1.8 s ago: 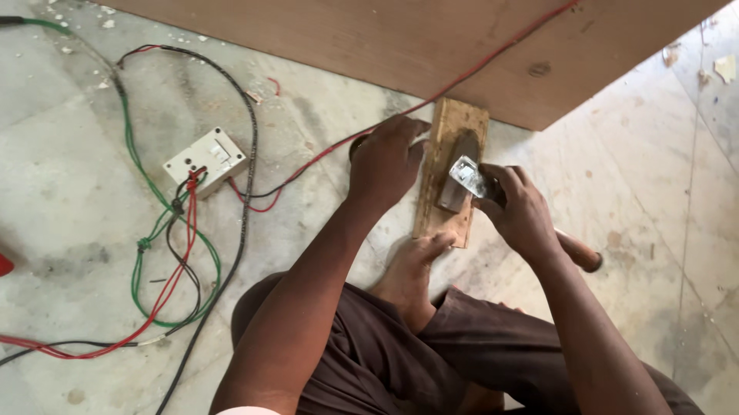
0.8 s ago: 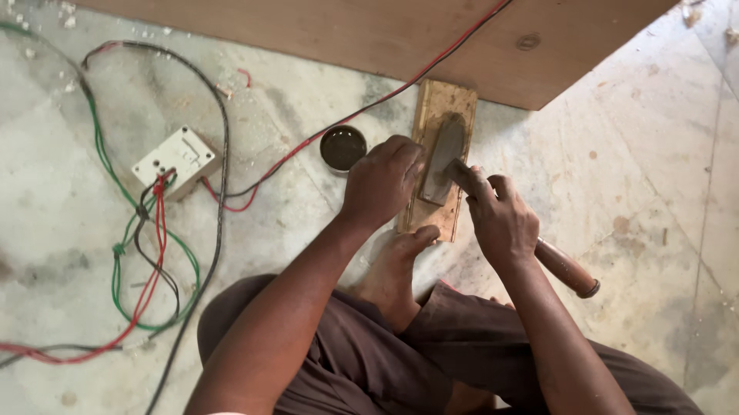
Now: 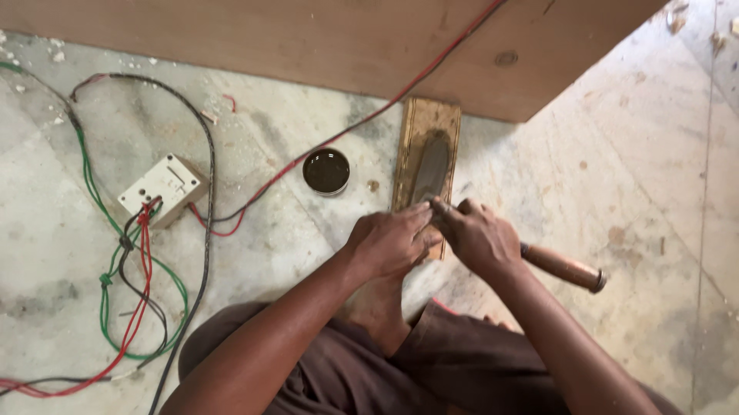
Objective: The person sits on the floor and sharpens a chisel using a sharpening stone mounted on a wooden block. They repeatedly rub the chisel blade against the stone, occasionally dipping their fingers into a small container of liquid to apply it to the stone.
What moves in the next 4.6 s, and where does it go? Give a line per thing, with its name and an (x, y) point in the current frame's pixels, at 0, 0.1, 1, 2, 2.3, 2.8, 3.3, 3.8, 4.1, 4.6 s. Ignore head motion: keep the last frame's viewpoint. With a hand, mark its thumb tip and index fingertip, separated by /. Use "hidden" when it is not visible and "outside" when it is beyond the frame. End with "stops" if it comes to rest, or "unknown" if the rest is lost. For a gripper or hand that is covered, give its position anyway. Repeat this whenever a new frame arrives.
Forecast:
wide steel chisel with wooden handle: (515, 247) (515, 241) (511, 243) (511, 218) (505, 254) (505, 227) (507, 219) (508, 225) (504, 240) (508, 221)
left hand: (447, 235)/(437, 202) (434, 237)/(426, 196) (435, 237)/(424, 198) (448, 216)/(432, 181) (431, 247)/(418, 219) (446, 222)/(431, 189) (446, 213)/(429, 177) (446, 210)/(426, 183) (442, 227)/(432, 187) (443, 215)/(428, 180)
right hand: (435, 224)/(431, 200) (440, 210)/(435, 188) (441, 210)/(430, 191) (446, 198)/(436, 172) (438, 228)/(422, 203) (444, 208)/(432, 180) (445, 198)/(434, 165) (443, 196)/(435, 168) (442, 214)/(436, 187) (441, 202)/(433, 176)

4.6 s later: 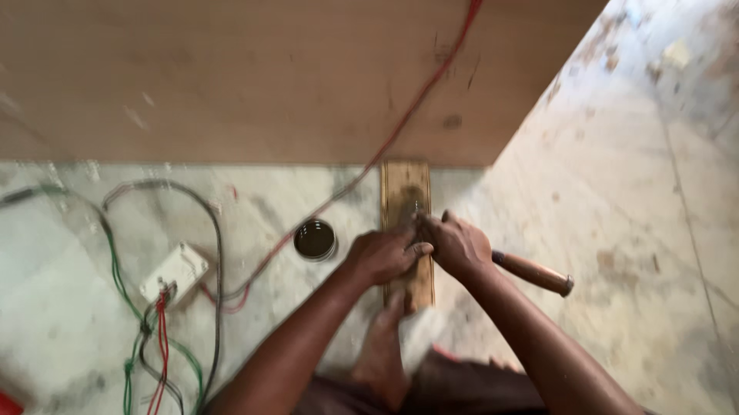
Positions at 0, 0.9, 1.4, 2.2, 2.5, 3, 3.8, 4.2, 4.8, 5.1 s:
wide steel chisel with wooden handle: (491, 256) (495, 271) (494, 270) (490, 260) (493, 295) (489, 277) (492, 300) (488, 306) (489, 260) (482, 307)
left hand: (427, 258)/(414, 229) (433, 272)/(417, 239) (429, 266)/(410, 244) (422, 256)/(409, 236) (422, 290)/(417, 259) (427, 272)/(415, 245) (426, 301)/(419, 269) (433, 302)/(415, 262) (436, 270)/(410, 251) (427, 301)/(413, 258)
right hand: (428, 247)/(418, 225) (432, 249)/(422, 225) (429, 254)/(419, 225) (429, 241)/(422, 219) (421, 268)/(416, 244) (425, 258)/(420, 234) (418, 282)/(415, 252) (421, 282)/(414, 252) (427, 249)/(419, 224) (416, 281)/(410, 255)

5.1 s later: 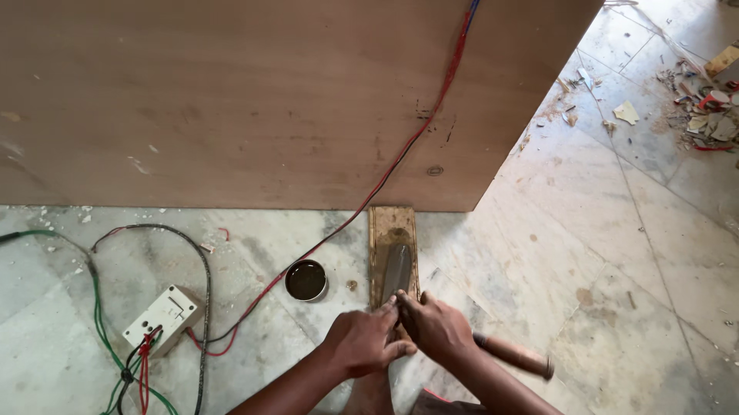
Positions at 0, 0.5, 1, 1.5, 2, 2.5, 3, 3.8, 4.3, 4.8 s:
wide steel chisel with wooden handle: (473, 338) (479, 310) (470, 338) (447, 356) (431, 341) (402, 257) (398, 260) (490, 312) (478, 303) (474, 314)
left hand: (420, 332)/(405, 291) (420, 313)/(401, 278) (417, 288)/(414, 277) (423, 298)/(421, 296) (413, 287)/(410, 282) (246, 223)/(252, 213) (257, 216)/(268, 207) (368, 252)/(367, 248) (367, 251)/(364, 247) (398, 294)/(395, 277)
right hand: (409, 314)/(402, 289) (417, 290)/(410, 262) (480, 267)/(445, 301) (461, 290)/(425, 305) (455, 293)/(422, 295) (351, 276)/(350, 268) (350, 271)/(349, 264) (436, 288)/(435, 266) (436, 279)/(425, 261) (421, 289)/(423, 269)

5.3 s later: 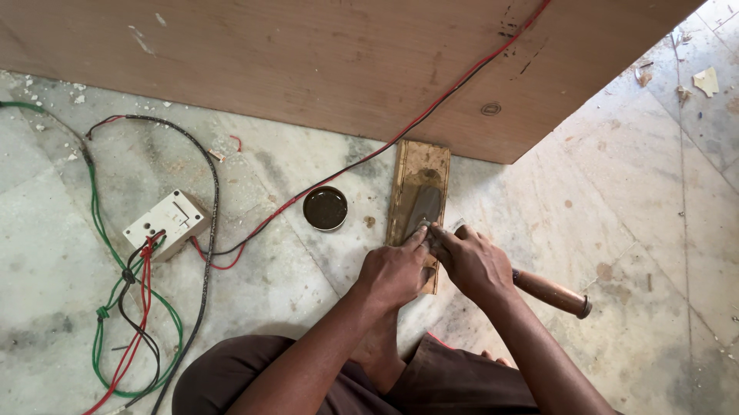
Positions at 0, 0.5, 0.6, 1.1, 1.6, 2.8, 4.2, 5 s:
wide steel chisel with wooden handle: (505, 273) (502, 257) (498, 290) (496, 284) (494, 264) (496, 285) (493, 251) (493, 270)
left hand: (426, 271)/(421, 244) (430, 250)/(428, 213) (425, 277)/(421, 240) (423, 289)/(414, 241) (427, 264)/(417, 223) (426, 287)/(413, 241) (436, 250)/(416, 212) (430, 272)/(409, 218)
right hand: (434, 248)/(432, 224) (438, 224)/(431, 205) (432, 261)/(426, 240) (426, 258)/(425, 238) (432, 232)/(429, 220) (427, 257)/(422, 233) (434, 242)/(426, 224) (426, 247)/(423, 223)

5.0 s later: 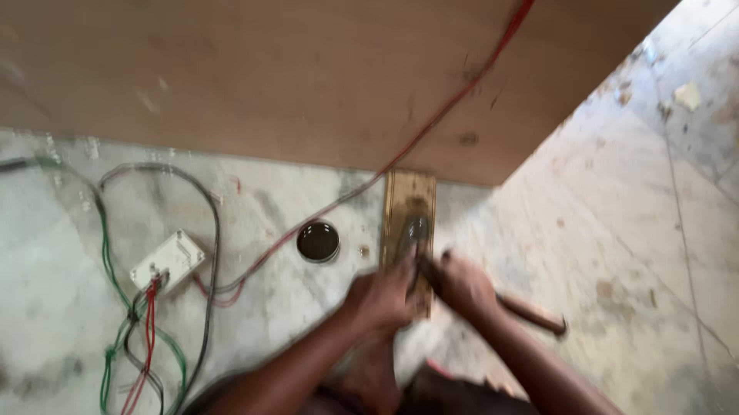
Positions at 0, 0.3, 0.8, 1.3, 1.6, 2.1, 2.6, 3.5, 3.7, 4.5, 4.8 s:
wide steel chisel with wooden handle: (491, 296) (492, 314) (493, 313) (495, 299) (494, 316) (495, 320) (494, 289) (493, 278) (489, 315) (492, 286) (489, 269)
left hand: (428, 301)/(407, 250) (434, 326)/(415, 275) (440, 318)/(418, 261) (422, 303)/(410, 256) (440, 318)/(420, 263) (434, 324)/(412, 275) (439, 288)/(416, 249) (439, 273)/(417, 244) (443, 298)/(420, 258) (445, 284)/(422, 249) (439, 281)/(415, 264)
right hand: (425, 277)/(421, 254) (423, 291)/(420, 265) (427, 289)/(420, 263) (428, 278)/(425, 252) (427, 289)/(421, 266) (434, 288)/(425, 259) (439, 276)/(425, 248) (437, 257)/(430, 231) (432, 299)/(416, 260) (435, 265)/(427, 237) (435, 259)/(424, 231)

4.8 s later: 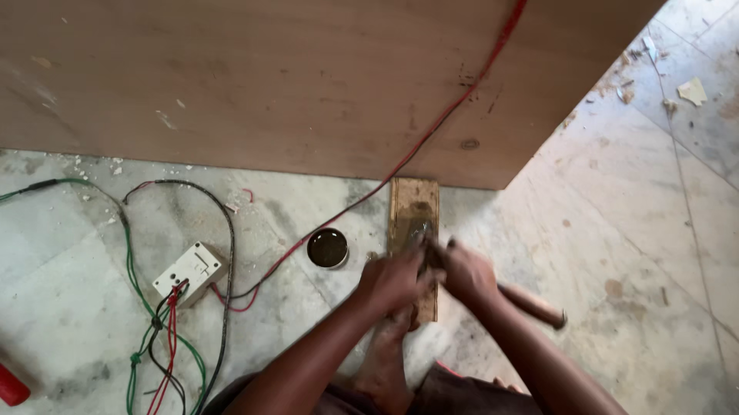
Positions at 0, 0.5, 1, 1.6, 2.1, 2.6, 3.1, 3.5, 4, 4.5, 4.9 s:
wide steel chisel with wooden handle: (494, 285) (499, 296) (501, 302) (496, 342) (495, 343) (497, 325) (493, 300) (494, 325) (504, 294) (481, 341) (463, 353)
left hand: (443, 296)/(420, 280) (448, 286)/(426, 249) (444, 294)/(423, 272) (444, 323)/(423, 279) (439, 329)/(421, 281) (437, 314)/(417, 279) (441, 297)/(425, 267) (433, 306)/(418, 270) (449, 288)/(431, 260) (436, 287)/(436, 276) (448, 302)/(443, 300)
right hand: (441, 275)/(430, 247) (440, 280)/(438, 263) (441, 274)/(429, 250) (432, 318)/(423, 287) (431, 312)/(422, 280) (438, 292)/(429, 267) (437, 285)/(429, 259) (438, 289)/(430, 266) (449, 273)/(439, 254) (499, 276)/(468, 283) (483, 291)/(449, 303)

